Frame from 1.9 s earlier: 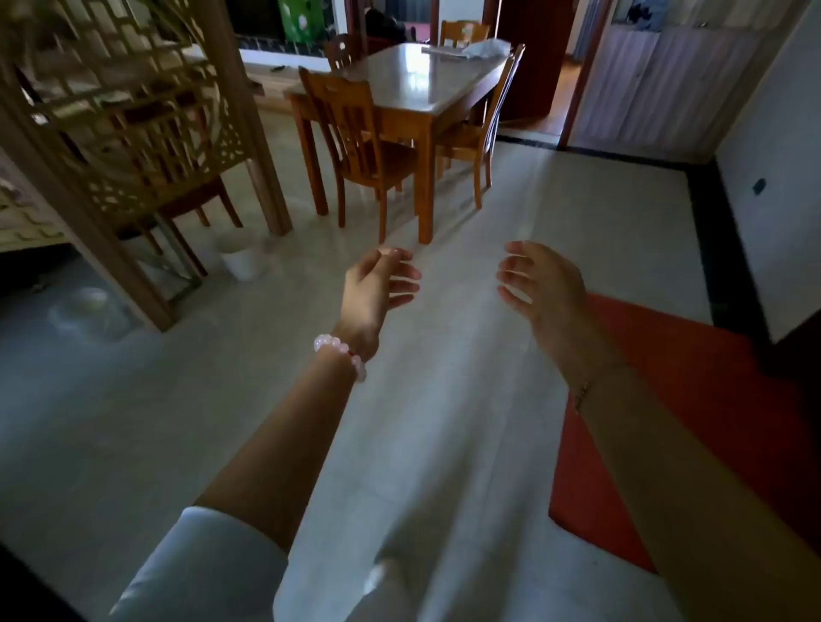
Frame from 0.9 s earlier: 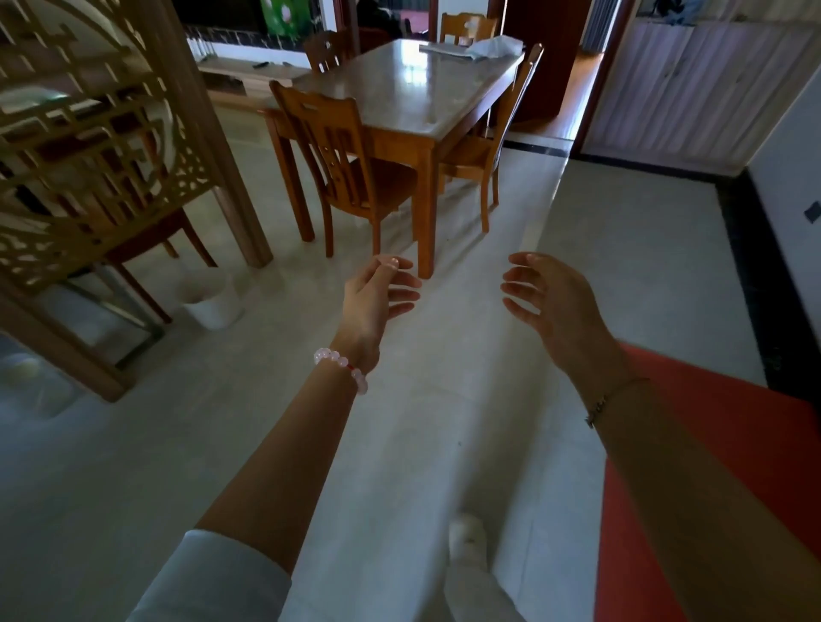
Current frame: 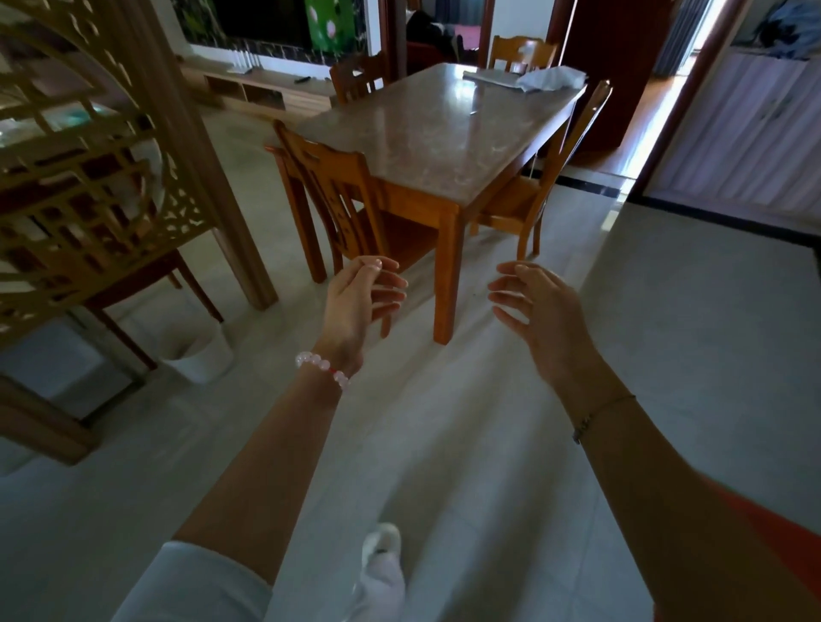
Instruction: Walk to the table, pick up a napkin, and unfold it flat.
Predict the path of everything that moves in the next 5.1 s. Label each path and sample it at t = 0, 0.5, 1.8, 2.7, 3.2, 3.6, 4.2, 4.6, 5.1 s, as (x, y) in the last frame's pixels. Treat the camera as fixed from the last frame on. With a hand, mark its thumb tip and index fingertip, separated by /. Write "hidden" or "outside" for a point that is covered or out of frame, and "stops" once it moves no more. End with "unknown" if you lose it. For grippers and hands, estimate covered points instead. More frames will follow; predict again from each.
left hand: (369, 264)/(394, 267) (329, 166)/(347, 167) (242, 96)/(252, 95) (249, 58)/(255, 58) (290, 49)/(295, 51) (325, 53)/(328, 55) (336, 53)/(336, 53) (323, 43)/(323, 45) (297, 26)/(298, 28)
right hand: (513, 270)/(495, 271) (431, 162)/(416, 163) (293, 78)/(284, 79) (281, 58)/(273, 56) (318, 52)/(311, 52) (344, 57)/(338, 53) (345, 55)/(341, 51) (330, 49)/(325, 46) (311, 35)/(307, 34)

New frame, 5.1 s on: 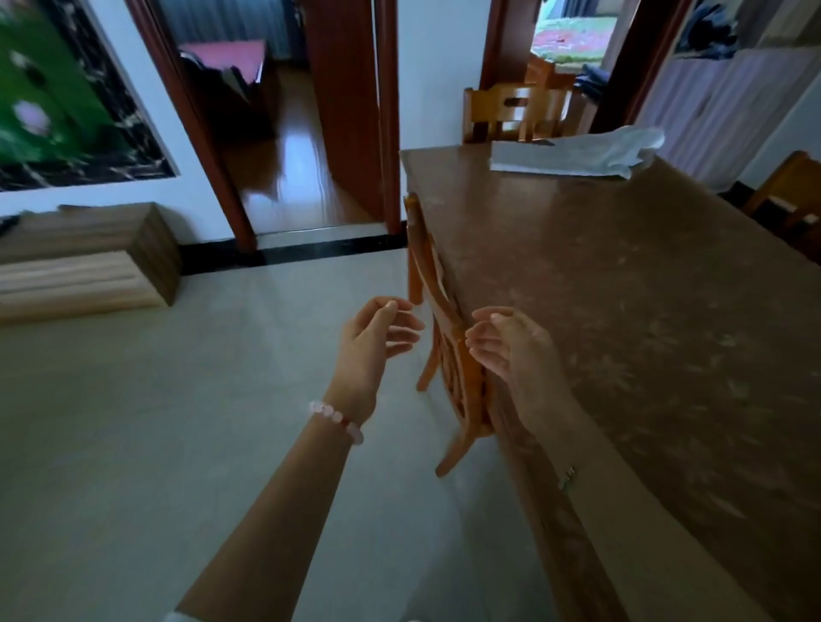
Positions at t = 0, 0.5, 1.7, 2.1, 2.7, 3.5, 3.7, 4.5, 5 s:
white grid-patterned napkin: (558, 158) (558, 158) (558, 158) (558, 158) (558, 158) (536, 162) (531, 160) (518, 170) (517, 177)
left hand: (391, 302)/(413, 311) (313, 230)/(331, 235) (408, 71)/(413, 74) (433, 77)/(436, 78) (476, 100)/(478, 101) (489, 155)/(505, 149) (476, 163)/(493, 161) (458, 163)/(473, 165) (452, 175)/(468, 177)
right hand: (491, 317)/(471, 319) (396, 228)/(381, 230) (448, 96)/(438, 90) (459, 97)/(453, 93) (503, 128)/(499, 123) (493, 160)/(508, 158) (488, 150)/(504, 159) (467, 181)/(481, 179) (466, 198)/(473, 192)

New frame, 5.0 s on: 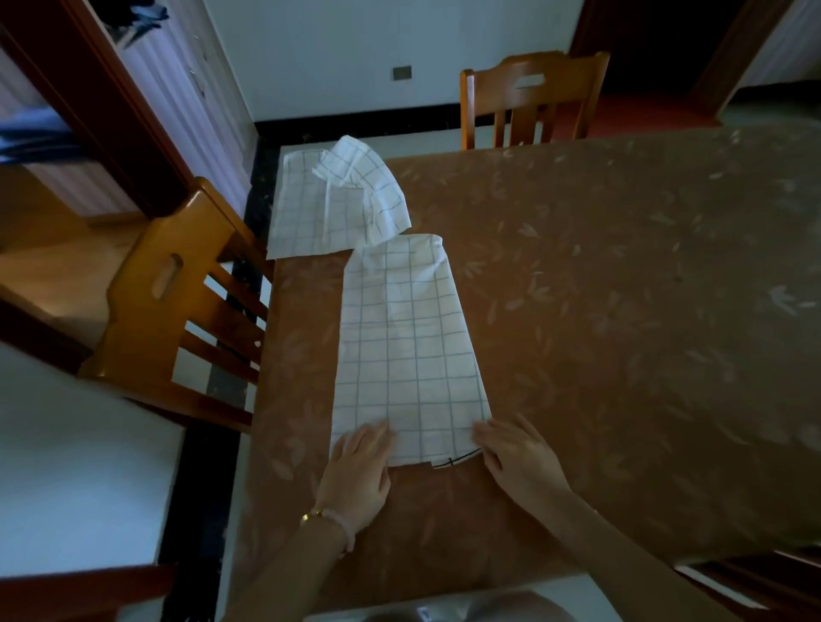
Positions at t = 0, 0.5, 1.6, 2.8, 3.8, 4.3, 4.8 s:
white grid-patterned napkin: (403, 344) (438, 339) (442, 343) (405, 386) (428, 391) (444, 395) (445, 396)
left hand: (383, 477)/(393, 438) (429, 488)/(440, 447) (456, 503)/(453, 458) (412, 386)/(419, 378) (397, 433)/(381, 387) (402, 435)/(392, 389) (411, 442)/(386, 388)
right hand: (486, 460)/(472, 441) (537, 438)/(525, 424) (537, 400)/(545, 386) (464, 394)/(452, 397) (499, 378)/(502, 365) (534, 389)/(536, 357) (525, 401)/(518, 381)

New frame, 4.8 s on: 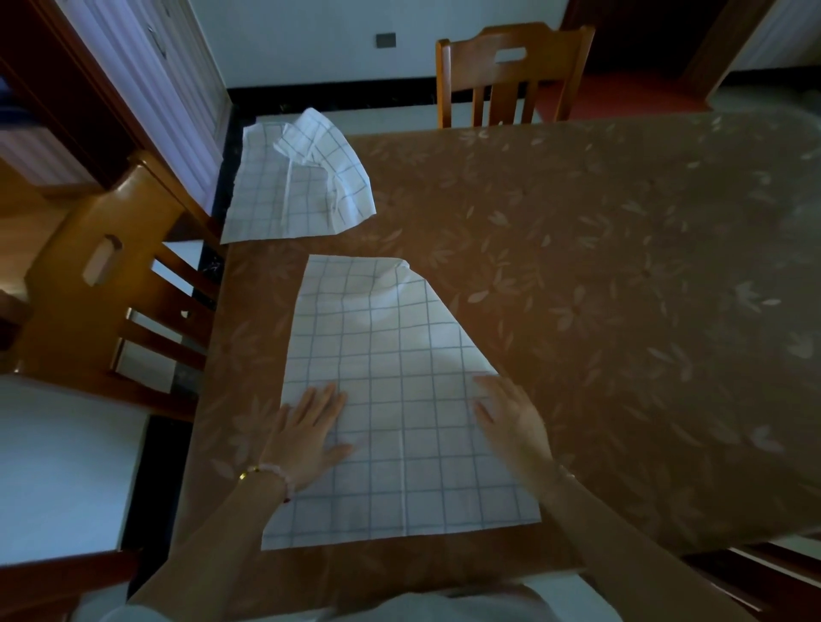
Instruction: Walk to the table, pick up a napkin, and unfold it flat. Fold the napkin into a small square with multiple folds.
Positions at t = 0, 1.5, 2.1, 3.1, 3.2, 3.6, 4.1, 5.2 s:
white grid-patterned napkin: (400, 391) (400, 407) (403, 408) (416, 389) (414, 388) (414, 390) (411, 376) (411, 377)
left hand: (357, 442)/(336, 384) (353, 375)/(351, 360) (353, 375)/(349, 369) (375, 423)/(343, 373) (376, 419)/(341, 369) (384, 466)/(376, 422) (380, 452)/(377, 401) (354, 539)/(377, 495)
right hand: (478, 400)/(472, 379) (389, 400)/(384, 402) (398, 341)/(399, 338) (449, 351)/(447, 320) (448, 348)/(448, 318) (443, 434)/(439, 416) (436, 440)/(432, 399) (440, 537)/(425, 484)

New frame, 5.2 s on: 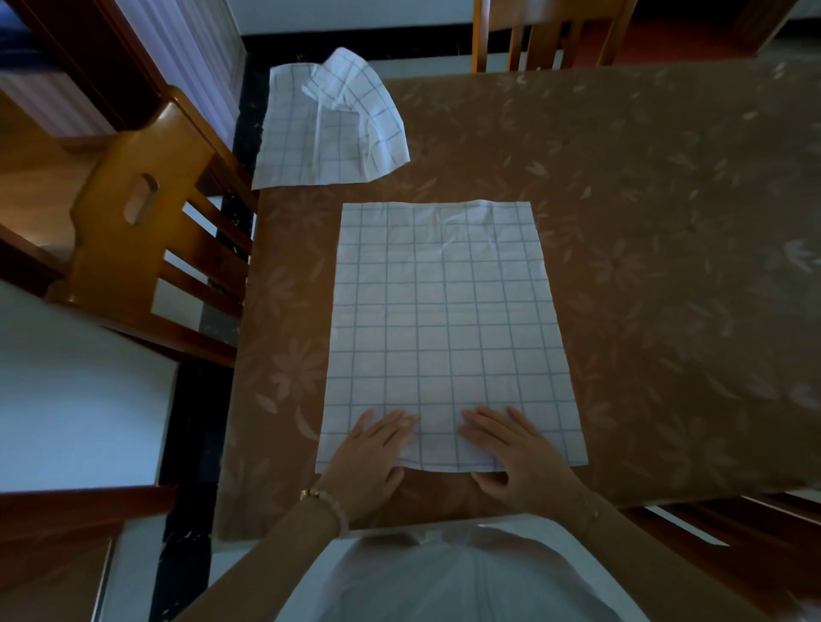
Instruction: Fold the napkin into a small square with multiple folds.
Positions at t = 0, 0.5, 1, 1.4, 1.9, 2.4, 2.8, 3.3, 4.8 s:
white grid-patterned napkin: (446, 324) (448, 322) (446, 325) (444, 326) (446, 297) (439, 268) (436, 269) (438, 259) (437, 256)
left hand: (394, 469)/(413, 433) (403, 448)/(413, 436) (390, 469)/(412, 434) (372, 470)/(401, 465) (371, 294)/(370, 294) (370, 216)/(370, 218) (369, 213)/(374, 211) (389, 236)/(393, 216) (407, 323)/(408, 285)
right hand: (476, 472)/(461, 424) (472, 476)/(461, 424) (519, 458)/(489, 424) (544, 445)/(511, 436) (526, 282)/(522, 279) (499, 206)/(499, 210) (493, 201)/(493, 202) (496, 203)/(495, 185) (476, 319)/(468, 286)

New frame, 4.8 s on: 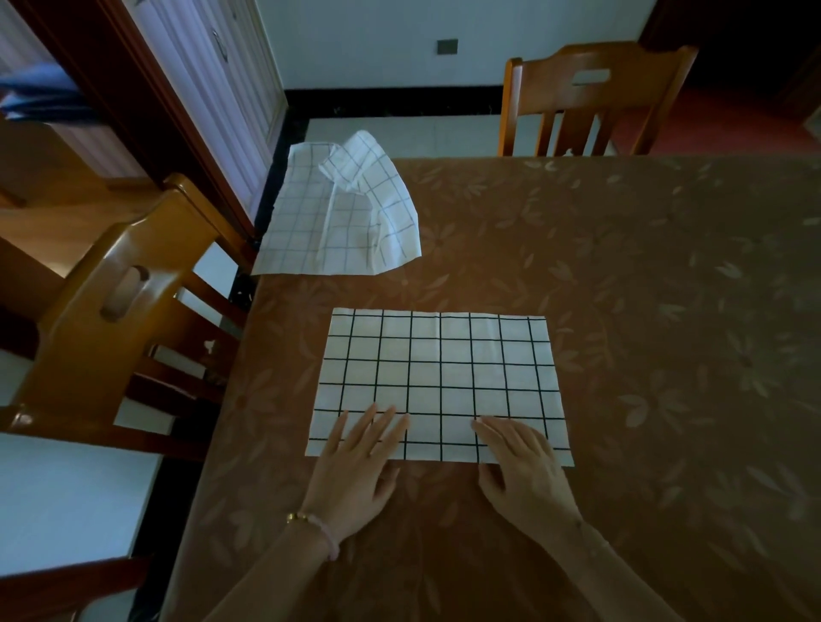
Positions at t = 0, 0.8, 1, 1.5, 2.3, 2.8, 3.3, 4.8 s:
white grid-patterned napkin: (440, 382) (440, 381) (441, 405) (439, 493) (437, 502) (439, 483) stops
left hand: (396, 467)/(403, 416) (333, 476)/(356, 432) (331, 506)/(353, 459) (317, 591)/(339, 552) (336, 462)/(339, 465) (341, 432)/(344, 431) (344, 427)/(347, 426) (416, 481)/(414, 441)
right hand: (479, 467)/(473, 422) (528, 456)/(511, 436) (533, 496)/(516, 465) (541, 612)/(521, 573) (545, 484)/(540, 486) (527, 443)/(524, 438) (526, 446)/(526, 431) (499, 487)/(513, 442)

